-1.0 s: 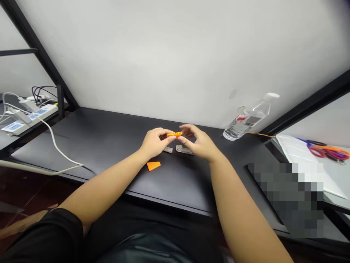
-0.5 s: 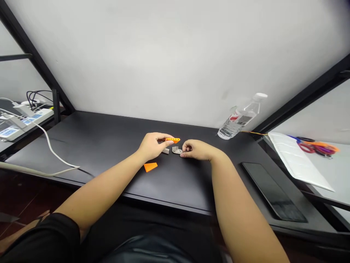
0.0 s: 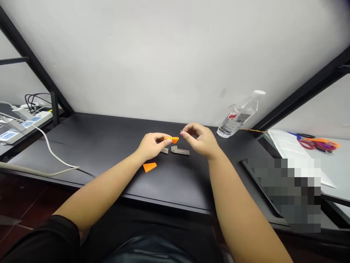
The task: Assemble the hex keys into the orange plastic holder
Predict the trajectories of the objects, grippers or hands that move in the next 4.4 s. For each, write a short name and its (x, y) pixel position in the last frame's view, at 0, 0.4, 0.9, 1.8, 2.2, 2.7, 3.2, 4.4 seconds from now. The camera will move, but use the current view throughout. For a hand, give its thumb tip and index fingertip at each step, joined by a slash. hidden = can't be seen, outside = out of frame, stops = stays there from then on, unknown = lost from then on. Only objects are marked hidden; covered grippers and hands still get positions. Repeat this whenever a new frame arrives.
tiny silver hex key: (181, 132) (172, 135) (173, 135) hidden hidden hidden hidden hidden
thin silver hex key: hidden hidden hidden hidden hidden (178, 147) (186, 129) (173, 131)
right hand: (181, 133)/(183, 134) (174, 133)/(176, 133) (174, 135)/(176, 134) (178, 153)/(181, 148) (179, 155)/(183, 151) (180, 149)/(181, 150) (185, 129)/(185, 130) (175, 133)/(172, 125)

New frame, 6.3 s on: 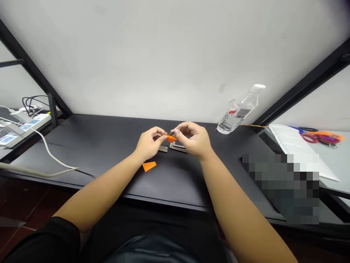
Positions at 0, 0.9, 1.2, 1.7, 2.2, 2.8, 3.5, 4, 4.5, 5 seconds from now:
small silver hex key: (173, 131) (170, 134) (165, 129) (167, 130) (168, 131) (167, 130) hidden hidden hidden hidden
medium silver hex key: hidden hidden (178, 145) (180, 143) (179, 149) (181, 124) (171, 129) (165, 121) (168, 123) (166, 129)
medium silver hex key: hidden hidden hidden hidden hidden (179, 149) (179, 149) (178, 149) (185, 124) (176, 128)
left hand: (167, 136)/(166, 135) (167, 138)/(167, 137) (165, 133)/(163, 133) (166, 134)/(164, 133) (167, 135)/(165, 135) (167, 134)/(164, 133) (167, 134)/(164, 133) (164, 129)/(160, 129) (166, 132)/(162, 131) (167, 133)/(163, 133)
right hand: (174, 131)/(176, 132) (171, 137)/(171, 139) (175, 149)/(179, 143) (177, 150)/(183, 144) (179, 153)/(185, 153) (178, 125)/(178, 125) (172, 130)/(171, 126) (177, 153)/(182, 151) (186, 125)/(185, 125) (176, 132)/(175, 130)

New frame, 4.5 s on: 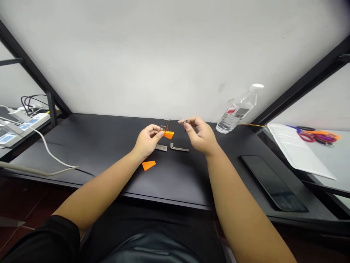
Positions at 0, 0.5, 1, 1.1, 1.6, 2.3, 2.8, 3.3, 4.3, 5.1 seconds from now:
medium silver hex key: (184, 123) (175, 127) (175, 125) (175, 125) (175, 126) (160, 126) (165, 128) (166, 130) hidden hidden
large silver hex key: (179, 148) (179, 148) (179, 148) (179, 148) (179, 148) (179, 148) (178, 150) (186, 127) (178, 131) (170, 128)
right hand: (185, 125)/(184, 124) (175, 131)/(174, 130) (173, 127)/(177, 127) (174, 128)/(176, 128) (173, 129)/(177, 130) (175, 144)/(178, 140) (183, 155)/(183, 154) (184, 127)/(185, 128) (178, 132)/(178, 134) (170, 137)/(165, 123)

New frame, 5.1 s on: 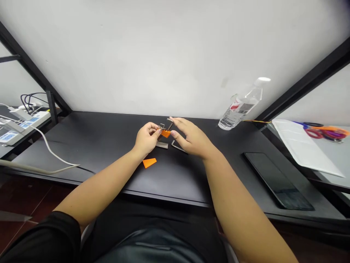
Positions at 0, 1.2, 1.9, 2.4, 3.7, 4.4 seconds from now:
orange plastic hex key holder: (166, 134) (168, 133) (167, 133) (168, 134) (163, 147) (169, 139)
largest silver hex key: (179, 148) (177, 146) (183, 125) (185, 119) (167, 140) (171, 134)
left hand: (164, 128)/(160, 129) (166, 128)/(161, 129) (163, 128)/(160, 130) (165, 129)/(161, 130) (173, 142)/(172, 143) (169, 136)/(170, 136)
right hand: (171, 134)/(165, 120) (177, 149)/(182, 151) (185, 121)/(178, 120) (188, 117)/(184, 116) (169, 142)/(165, 142) (169, 137)/(171, 139)

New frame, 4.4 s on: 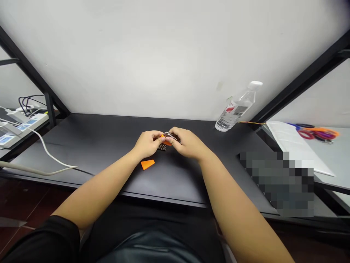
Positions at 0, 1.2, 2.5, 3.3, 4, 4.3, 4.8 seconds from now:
orange plastic hex key holder: (167, 141) (167, 143) (166, 158) (167, 145) (168, 141) stops
largest silver hex key: (169, 136) (167, 130) (172, 147) (168, 131) (167, 128) (170, 131) (167, 129)
left hand: (167, 137)/(168, 138) (167, 137)/(167, 139) (167, 153)/(169, 155) (169, 139)/(169, 141) (167, 137)/(167, 135) (169, 140)/(168, 139) (168, 137)/(166, 137)
right hand: (167, 138)/(169, 140) (171, 128)/(176, 140) (180, 159)/(177, 163) (174, 137)/(175, 140) (171, 138)/(170, 138) (171, 142)/(176, 146) (170, 140)/(175, 145)

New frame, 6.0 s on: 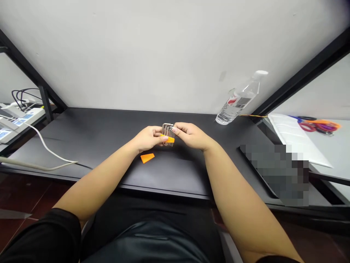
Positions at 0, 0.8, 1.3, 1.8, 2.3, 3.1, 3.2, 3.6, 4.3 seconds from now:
largest silver hex key: (165, 128) (165, 130) (167, 131) (167, 129) (168, 134) (165, 130) (165, 129) (164, 130) (165, 136)
left hand: (172, 138)/(172, 135) (168, 134)/(163, 126) (171, 136)/(167, 127) (170, 140)/(168, 128) (168, 144)/(172, 132) (167, 140)/(169, 133) (166, 137)/(167, 133) (169, 132)/(165, 134) (169, 137)/(169, 138)
right hand: (172, 129)/(177, 136) (168, 129)/(164, 132) (166, 132)/(175, 139) (165, 135)/(166, 140) (173, 136)/(176, 145) (169, 136)/(175, 140) (167, 134)/(174, 138) (168, 130)/(176, 138) (173, 142)/(177, 145)

